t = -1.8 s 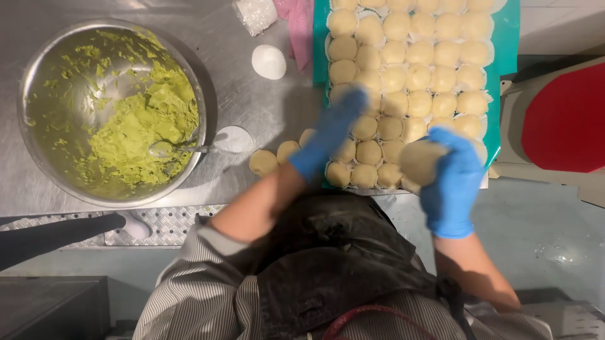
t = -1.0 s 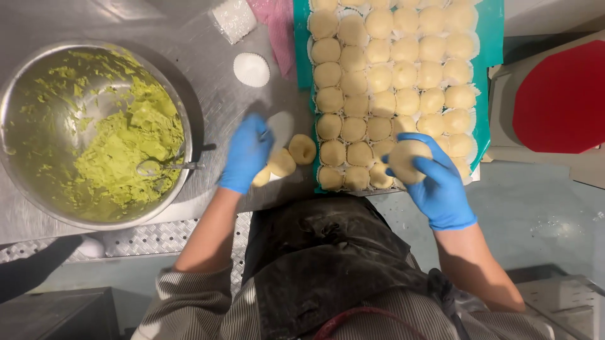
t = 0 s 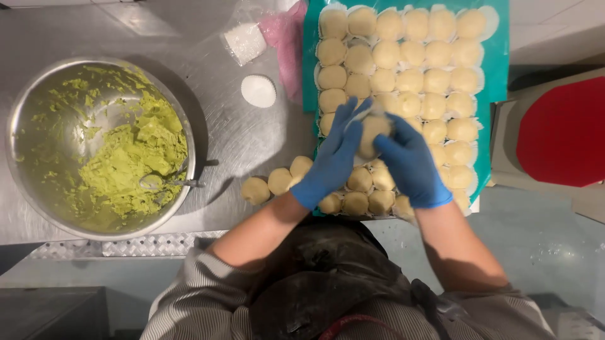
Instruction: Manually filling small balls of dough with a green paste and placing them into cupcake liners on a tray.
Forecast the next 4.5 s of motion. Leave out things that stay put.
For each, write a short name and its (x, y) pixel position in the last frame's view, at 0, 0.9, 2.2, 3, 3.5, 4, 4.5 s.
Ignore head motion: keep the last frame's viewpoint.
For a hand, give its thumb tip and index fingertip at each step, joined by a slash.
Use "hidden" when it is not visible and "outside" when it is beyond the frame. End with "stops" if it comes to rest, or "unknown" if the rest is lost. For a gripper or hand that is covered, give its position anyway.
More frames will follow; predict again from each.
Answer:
dough ball: (372, 135) outside hidden (317, 38) stops
white paper cupcake liner: (361, 115) outside hidden (311, 26) hidden hidden hidden
white paper cupcake liner: hidden hidden (277, 110) (184, 254) (177, 245) (185, 245) (164, 256)
stack of white cupcake liners: (258, 91) (258, 91) (249, 150) (307, 167) stops
metal spoon: (170, 182) (170, 182) (170, 182) (213, 178) (198, 201) (209, 176) (218, 178)
left hand: (363, 118)/(358, 97) (379, 56)/(374, 21) (258, 136)/(241, 128) (182, 253)/(176, 251) (178, 242)/(165, 228) (179, 245)/(182, 237) (163, 260)/(162, 244)
right hand: (376, 139)/(381, 112) outside (290, 100)/(302, 103) (244, 153)/(245, 160) (210, 189)/(222, 191) (213, 169)/(226, 180) (233, 153)/(235, 165)

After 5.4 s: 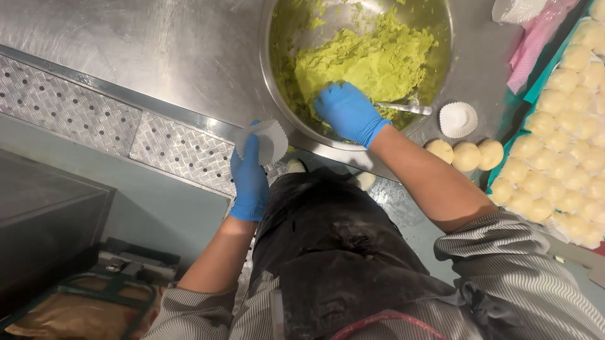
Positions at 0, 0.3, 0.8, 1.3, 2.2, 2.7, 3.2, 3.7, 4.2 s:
white paper cupcake liner: (263, 143) (268, 140) (309, 118) (293, 119) (381, 145) (350, 151) (350, 151) (322, 132) (384, 109)
dough ball: (489, 154) (489, 154) (489, 154) (489, 154) (479, 151) (442, 155) (423, 171) (449, 160) (435, 151)
lump of green paste: hidden hidden (353, 111) (403, 97) hidden hidden hidden hidden hidden
left hand: (252, 131)/(244, 124) (257, 130)/(253, 118) (299, 113)/(297, 90) (284, 113)/(274, 101) (384, 135)/(359, 132) (423, 168)/(415, 152) (408, 162)/(416, 143) (331, 146)/(317, 126) (423, 153)/(422, 132)
right hand: (325, 109)/(327, 108) (326, 106)/(330, 112) (351, 121)/(360, 101) (399, 106)/(410, 95) (479, 159)/(490, 149) (429, 189)/(451, 181) (427, 175)/(431, 152) (460, 154)/(456, 142) (441, 152)/(448, 129)

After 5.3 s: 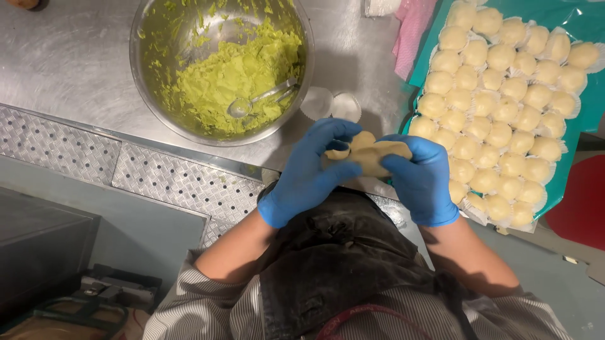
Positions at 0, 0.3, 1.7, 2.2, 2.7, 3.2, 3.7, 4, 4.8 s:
dough ball: (373, 157) (358, 164) (254, 141) (285, 133) (325, 132) (374, 152) (451, 179) (459, 168) (449, 169)
lump of green paste: hidden hidden (366, 124) (373, 120) (332, 131) (374, 147) (448, 173) (455, 164) (445, 165)
left hand: (363, 162)/(357, 127) (347, 167)/(348, 145) (243, 146)/(245, 129) (265, 131)/(276, 115) (323, 136)/(329, 114) (367, 147)/(379, 125) (449, 174)/(470, 156) (461, 181)/(475, 150) (464, 171)/(469, 149)
right hand: (385, 158)/(389, 155) (357, 178)/(365, 153) (367, 125)/(381, 123) (380, 124)/(387, 124) (343, 139)/(342, 136) (399, 172)/(397, 161) (470, 191)/(472, 183) (479, 177)/(493, 164) (460, 182)/(475, 174)

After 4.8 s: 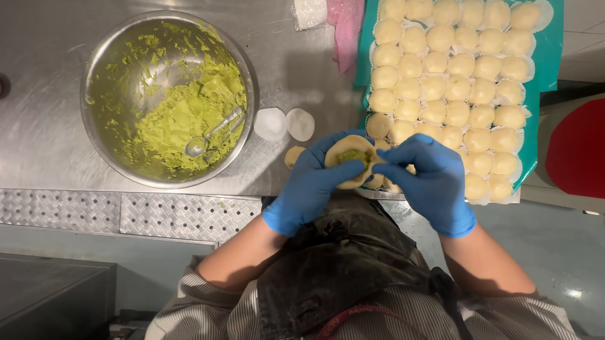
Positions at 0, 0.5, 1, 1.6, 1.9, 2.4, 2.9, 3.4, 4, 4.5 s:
dough ball: (352, 161) (365, 167) (370, 174) (372, 153) (373, 163) (366, 177) (367, 178) (374, 169) (376, 165) (380, 149)
lump of green paste: (353, 158) (367, 166) (367, 188) hidden hidden hidden hidden hidden hidden hidden
left hand: (360, 162)/(368, 137) (364, 161)/(381, 142) (358, 174)/(375, 132) (371, 162)/(386, 135) (367, 158)/(386, 134) (362, 158)/(385, 153) (327, 104)/(391, 105) (342, 109)/(399, 116) (362, 131)/(389, 109) (339, 116)/(380, 102)
right hand: (377, 170)/(388, 159) (390, 160)/(396, 153) (376, 178)/(392, 165) (377, 158)/(391, 130) (376, 177)/(389, 172) (363, 182)/(378, 165) (365, 173)/(382, 171) (375, 166)/(387, 165) (399, 136)/(393, 151) (358, 185)/(385, 127)

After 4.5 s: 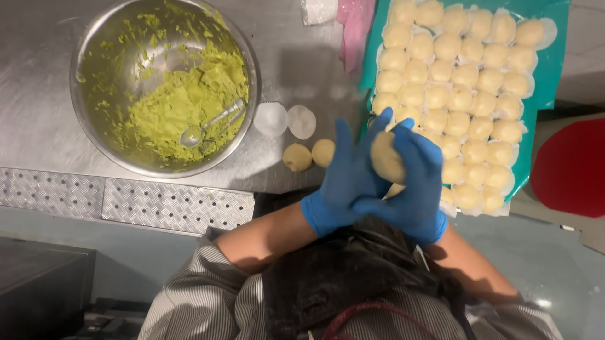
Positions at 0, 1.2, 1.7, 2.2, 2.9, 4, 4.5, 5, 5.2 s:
white paper cupcake liner: (270, 119) (270, 119) (278, 122) (352, 128) (419, 87) outside hidden hidden hidden
dough ball: (387, 157) (429, 157) (412, 168) (363, 133) (379, 120) outside hidden hidden hidden
left hand: (348, 120)/(389, 109) (278, 136)/(267, 145) (274, 122)/(270, 124) (341, 128)/(357, 119) (361, 107)/(381, 99) (340, 100)/(344, 78) (294, 116)/(291, 98) (300, 115)/(286, 94) (303, 112)/(288, 94)
right hand: (364, 192)/(395, 135) (450, 128)/(427, 131) (438, 141)/(404, 144) (353, 141)/(361, 110) (453, 106)/(451, 85) outside outside (396, 22)/(406, 1) (327, 137)/(327, 117)

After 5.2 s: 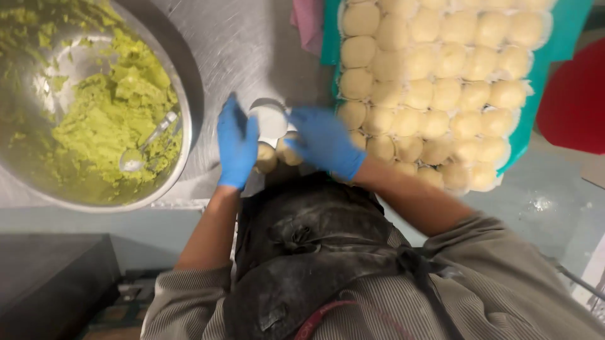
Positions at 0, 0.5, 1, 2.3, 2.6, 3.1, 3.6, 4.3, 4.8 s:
metal spoon: (149, 141) (149, 141) (149, 141) (149, 141) (149, 141) (149, 141) (297, 104) (266, 101) (275, 76)
dough ball: (290, 149) (288, 154) (309, 187) (280, 214) (259, 239) (228, 251) (160, 215) (170, 195) (173, 197)
left hand: (258, 116)/(235, 96) (257, 152)/(248, 136) (299, 194)/(299, 168) (256, 234)/(249, 201) (239, 252)/(241, 232) outside/(171, 215) (134, 213)/(148, 191) (131, 201)/(165, 173) (133, 203)/(166, 176)
right hand: (291, 142)/(288, 117) (280, 168)/(286, 147) (336, 164)/(309, 158) (282, 203)/(280, 195) (263, 236)/(254, 219) (233, 243)/(227, 231) (299, 111)/(308, 88) (192, 129)/(213, 139) (219, 80)/(221, 107)

